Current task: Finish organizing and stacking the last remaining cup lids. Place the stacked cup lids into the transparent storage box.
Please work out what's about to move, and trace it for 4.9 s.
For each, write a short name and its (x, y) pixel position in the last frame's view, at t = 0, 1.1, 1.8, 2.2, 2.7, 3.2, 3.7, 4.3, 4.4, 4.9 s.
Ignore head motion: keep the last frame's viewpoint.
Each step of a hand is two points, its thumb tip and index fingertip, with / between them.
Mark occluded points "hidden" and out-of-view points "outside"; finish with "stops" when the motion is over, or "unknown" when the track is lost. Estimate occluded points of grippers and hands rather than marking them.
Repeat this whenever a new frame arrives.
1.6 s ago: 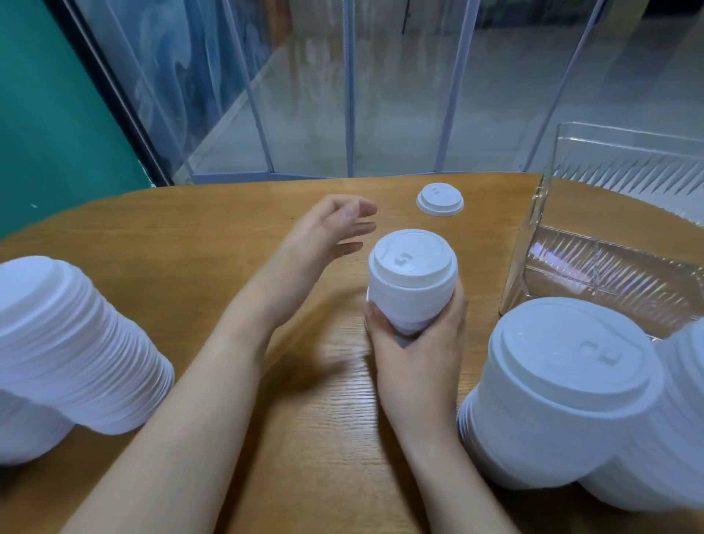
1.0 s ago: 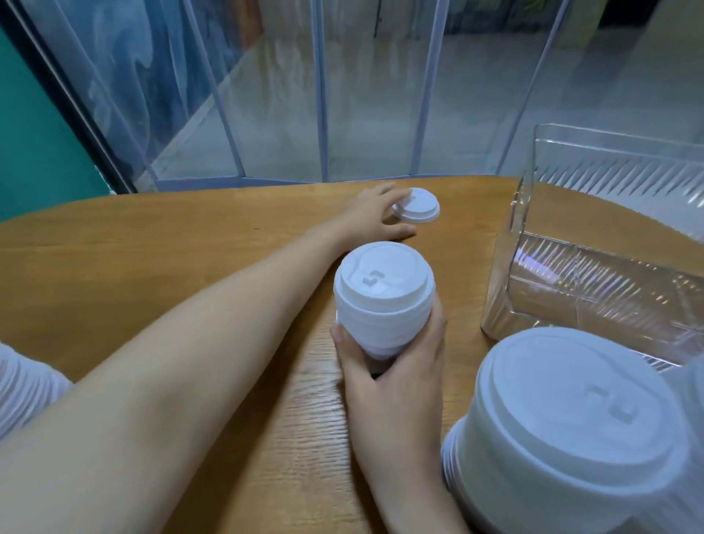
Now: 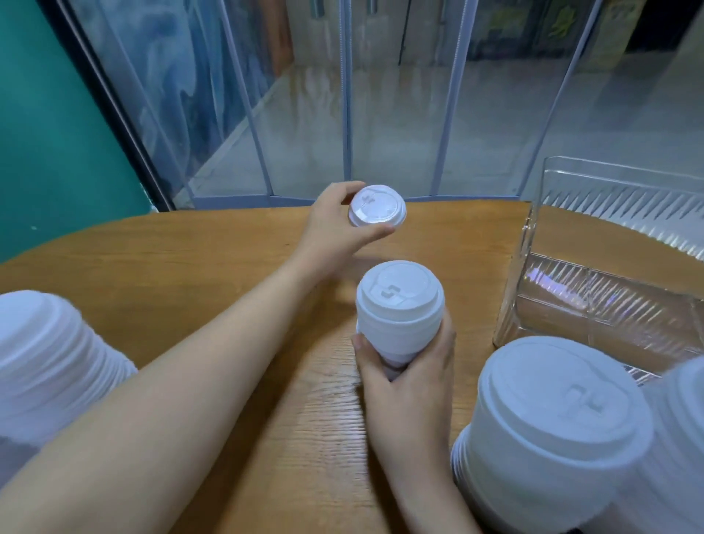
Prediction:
single white cup lid: (377, 207) (327, 389) (310, 365) hidden hidden hidden hidden hidden hidden hidden
short stack of white cup lids: (400, 312) (377, 320) (359, 326) stops
tall stack of white cup lids: (665, 457) (665, 457) (665, 457) (665, 457) (665, 457) (665, 457) (665, 457) (688, 472) (676, 470) outside
transparent storage box: (616, 275) (616, 275) (616, 275) (616, 275) (616, 275) (630, 300) (557, 262) (596, 261) stops
left hand: (391, 228)/(365, 191) (396, 318)/(355, 267) (318, 309)/(314, 283) (218, 407)/(266, 377) unknown
right hand: (354, 339)/(431, 298) (336, 354)/(399, 297) (312, 369)/(378, 303) (305, 455)/(384, 370) unknown

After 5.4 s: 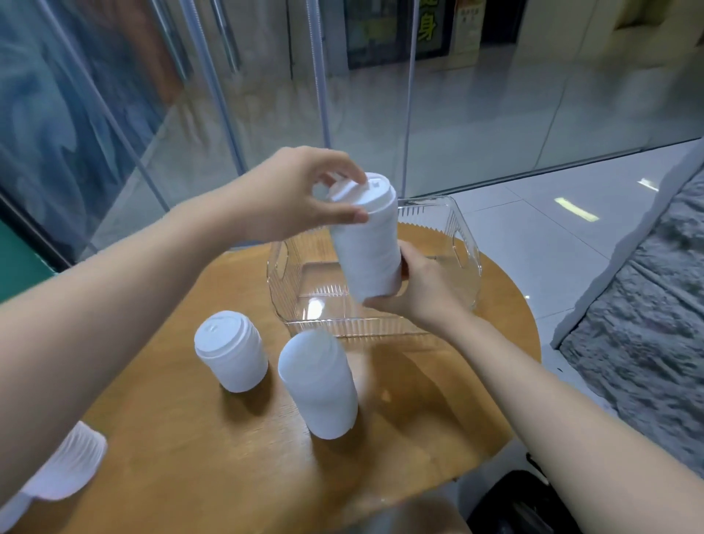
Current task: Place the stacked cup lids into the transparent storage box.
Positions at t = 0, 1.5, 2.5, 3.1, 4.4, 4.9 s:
tall stack of white cup lids: (366, 240) (304, 240) (298, 246) stops
tall stack of white cup lids: (319, 383) (319, 383) (324, 387) (323, 362) (353, 239) (349, 241)
left hand: (368, 213)/(369, 183) (299, 223)/(295, 204) (309, 406)/(317, 352) (295, 366)/(310, 325) (346, 204)/(348, 214) (345, 209)/(351, 213)
right hand: (364, 302)/(379, 249) (321, 276)/(339, 229) (307, 460)/(335, 391) (317, 422)/(335, 361) (349, 281)/(360, 248) (346, 281)/(358, 251)

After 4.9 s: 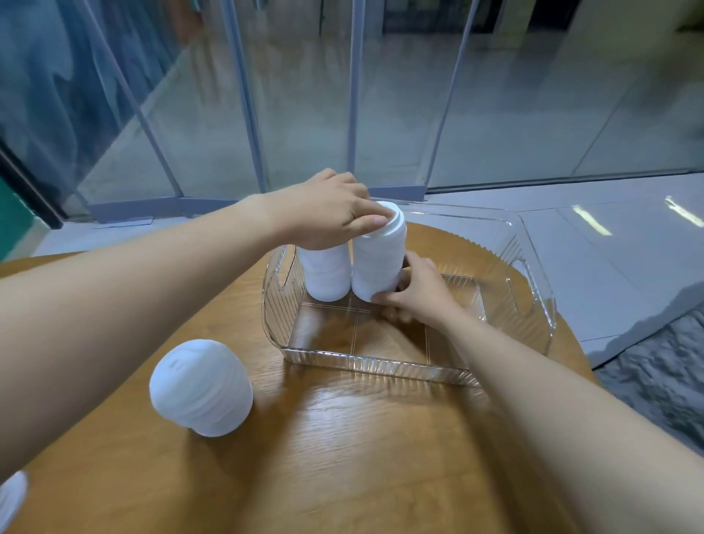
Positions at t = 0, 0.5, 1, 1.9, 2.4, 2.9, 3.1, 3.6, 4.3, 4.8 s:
short stack of white cup lids: (202, 388) (202, 388) (202, 388) (208, 398) (224, 434) (376, 357) (416, 291) (431, 258) (425, 268) (433, 264)
left hand: (386, 218)/(388, 219) (296, 266)/(315, 236) (139, 448)/(169, 368) (167, 432)/(182, 381) outside/(169, 447) (350, 453)/(386, 369) (415, 318)/(425, 280) (452, 243)/(450, 235) (440, 256)/(432, 248) (421, 241)/(437, 222)
right hand: (367, 303)/(385, 264) (388, 294)/(421, 245) (208, 490)/(276, 392) (171, 462)/(224, 398) (191, 521)/(251, 419) (327, 455)/(394, 375) (383, 366)/(437, 311) (408, 303)/(445, 273) (405, 305)/(436, 284) (426, 301)/(460, 283)

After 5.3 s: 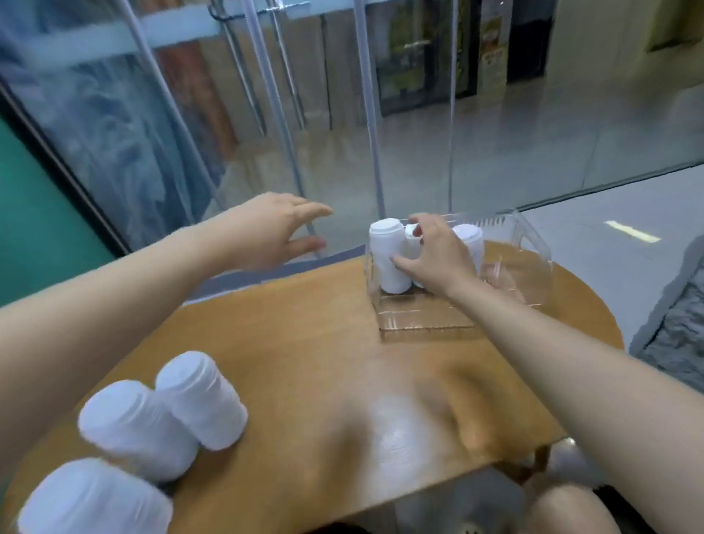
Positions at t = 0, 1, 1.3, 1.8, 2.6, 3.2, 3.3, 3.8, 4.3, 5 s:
tall stack of white cup lids: (204, 400) (172, 423) (180, 411) (183, 391) (384, 252) (391, 273) (390, 275) (388, 281) (390, 281) (396, 275)
left hand: (326, 240)/(331, 207) (147, 402)/(159, 353) (168, 396)/(177, 366) (170, 375)/(179, 348) (376, 232)/(380, 216) (386, 251)/(384, 245) (385, 253)/(384, 246) (385, 260)/(382, 253) (381, 264)/(387, 247) (199, 288)/(203, 274)
right hand: (394, 257)/(408, 225) (205, 462)/(221, 401) (207, 461)/(215, 409) (199, 445)/(207, 396) (387, 304)/(394, 267) (395, 309)/(392, 277) (397, 310)/(393, 280) (395, 316)/(390, 287) (405, 305)/(407, 288) (283, 394)/(288, 369)

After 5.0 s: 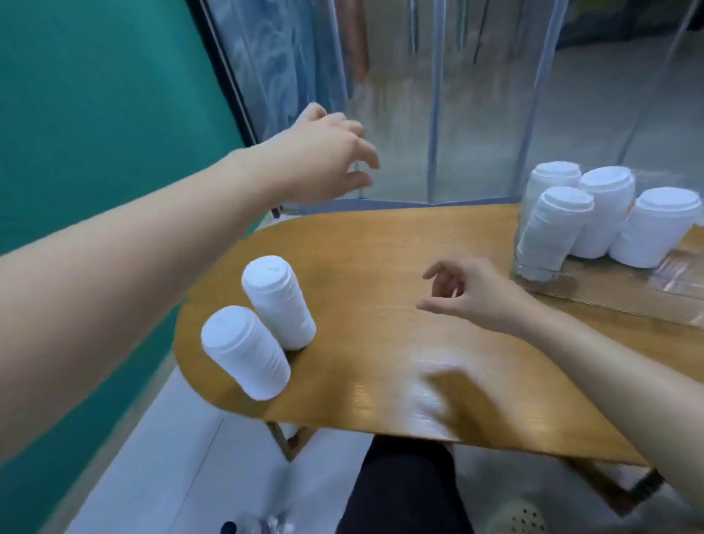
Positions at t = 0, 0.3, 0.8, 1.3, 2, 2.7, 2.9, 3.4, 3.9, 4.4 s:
tall stack of white cup lids: (279, 303) (279, 303) (263, 305) (271, 302) (308, 286) (562, 248) (622, 236) (631, 212) (621, 220) (614, 226)
left hand: (371, 179)/(372, 167) (261, 266)/(264, 241) (267, 291)/(266, 261) (265, 297)/(270, 259) (304, 272)/(309, 240) (596, 219)/(604, 185) (666, 206)/(660, 182) (655, 184)/(652, 166) (644, 191)/(642, 173) (636, 201)/(635, 182)
right hand: (417, 307)/(425, 286) (310, 356)/(318, 312) (292, 358)/(311, 306) (274, 349)/(287, 316) (316, 333)/(319, 289) (522, 307)/(552, 265) (572, 296)/(602, 259) (599, 271)/(625, 237) (589, 270)/(612, 238) (590, 275)/(610, 241)

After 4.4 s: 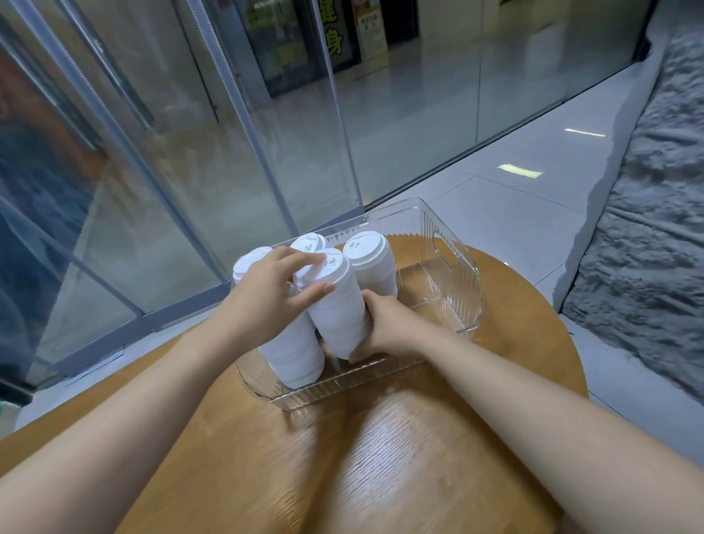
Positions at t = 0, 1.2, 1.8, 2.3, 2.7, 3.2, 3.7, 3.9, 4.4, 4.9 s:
tall stack of white cup lids: (336, 304) (340, 317) (338, 315) (336, 309) stops
tall stack of white cup lids: outside outside outside outside outside outside outside outside outside (281, 409)
left hand: (330, 283)/(324, 256) (334, 301)/(326, 274) (326, 297)/(321, 267) (285, 334)/(286, 281) outside/(91, 451) outside outside outside outside outside/(196, 406)
right hand: (349, 359)/(350, 306) (354, 342)/(359, 314) (352, 338)/(360, 310) (326, 366)/(339, 322) outside/(209, 495) outside outside outside outside outside/(293, 454)

